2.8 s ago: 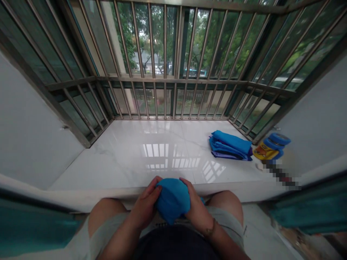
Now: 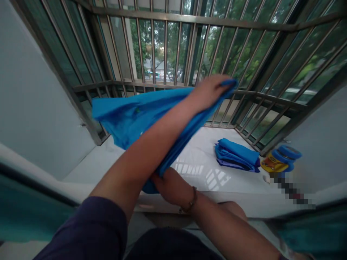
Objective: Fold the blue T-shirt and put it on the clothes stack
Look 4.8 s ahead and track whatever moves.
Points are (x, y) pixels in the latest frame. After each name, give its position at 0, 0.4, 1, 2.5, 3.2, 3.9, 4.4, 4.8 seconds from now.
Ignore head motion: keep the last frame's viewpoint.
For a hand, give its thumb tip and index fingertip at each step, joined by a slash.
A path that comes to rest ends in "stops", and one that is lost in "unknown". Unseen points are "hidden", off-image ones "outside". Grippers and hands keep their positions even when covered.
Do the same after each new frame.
light blue printed T-shirt: (157, 123) (171, 181) (175, 182) (178, 174) (166, 166) (165, 168) (166, 171) (163, 174)
left hand: (225, 88)/(224, 94) (196, 175)/(200, 173) (158, 160)/(154, 155) unknown
right hand: (148, 173)/(143, 172) (155, 241)/(151, 234) (199, 173)/(202, 169) (242, 149)/(242, 147) (180, 172)/(182, 164) (186, 193)/(183, 185) (182, 196)/(185, 198) (173, 170)/(175, 162)

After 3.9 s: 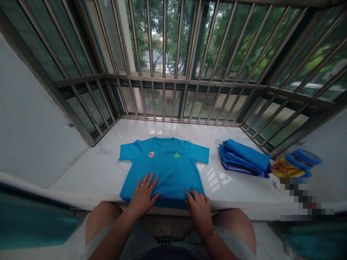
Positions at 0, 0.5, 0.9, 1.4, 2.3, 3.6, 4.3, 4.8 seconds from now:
light blue printed T-shirt: (164, 172) (165, 176) (162, 178) (163, 179) (173, 177) (166, 180) stops
left hand: (158, 192)/(158, 177) (153, 189)/(154, 180) (126, 158)/(121, 159) (165, 161)/(163, 153) (170, 152)/(171, 148) (178, 153)/(178, 146) (181, 154)/(179, 147) (172, 146)/(173, 143)
right hand: (187, 201)/(184, 191) (183, 204)/(185, 207) (173, 174)/(175, 165) (173, 180)/(177, 169) (203, 162)/(205, 158) (190, 195)/(186, 192) (206, 180)/(202, 175) (185, 181)/(187, 170)

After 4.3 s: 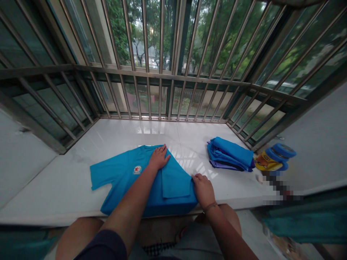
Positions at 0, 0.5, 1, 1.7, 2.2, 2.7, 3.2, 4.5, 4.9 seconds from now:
left hand: (169, 155)/(168, 147) (160, 148)/(160, 144) (104, 169)/(100, 171) (120, 188)/(125, 180) (111, 182)/(118, 176) (109, 183)/(117, 179) (142, 152)/(138, 153) (145, 148)/(142, 148) (147, 148)/(146, 150)
right hand: (196, 181)/(192, 176) (174, 184)/(175, 172) (174, 184)/(176, 171) (175, 183)/(174, 173) (144, 184)/(143, 184) (139, 201)/(140, 197) (147, 206)/(145, 199) (150, 207)/(151, 194) (150, 207)/(151, 193)

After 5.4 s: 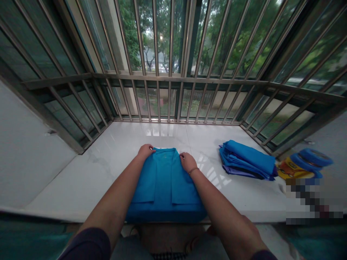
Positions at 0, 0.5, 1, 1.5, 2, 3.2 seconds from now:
left hand: (154, 151)/(153, 149) (156, 150)/(153, 148) (154, 141)/(154, 139) (150, 174)/(153, 170) (160, 162)/(157, 153) (154, 142)/(153, 141)
right hand: (181, 156)/(179, 156) (173, 150)/(176, 150) (184, 142)/(182, 140) (185, 177)/(182, 174) (178, 162)/(182, 154) (189, 146)/(189, 143)

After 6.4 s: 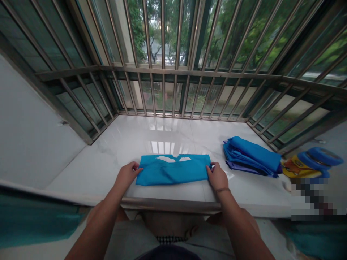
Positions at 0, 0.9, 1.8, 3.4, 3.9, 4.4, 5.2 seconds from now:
light blue printed T-shirt: (174, 170) (174, 168) (177, 166) (179, 170) (230, 128) (237, 133) (247, 140)
left hand: (142, 168)/(138, 169) (143, 162)/(140, 166) (150, 160)/(153, 162) (150, 155)/(148, 160) stops
right hand: (207, 166)/(210, 164) (211, 164)/(213, 163) (198, 147)/(200, 146) (189, 163)/(188, 163) (246, 126)/(245, 128) unknown

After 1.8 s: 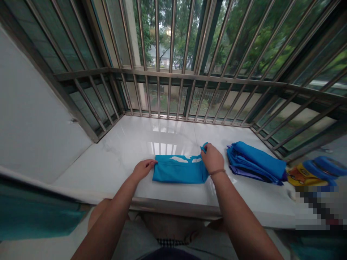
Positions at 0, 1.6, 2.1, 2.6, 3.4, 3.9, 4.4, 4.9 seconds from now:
light blue printed T-shirt: (181, 168) (183, 173) (236, 133) (243, 139) (252, 146) (252, 152) (254, 155) (257, 159)
left hand: (154, 161)/(157, 163) (154, 156)/(152, 161) stops
right hand: (203, 151)/(204, 149) (193, 166)/(192, 166) (252, 132)/(250, 133) unknown

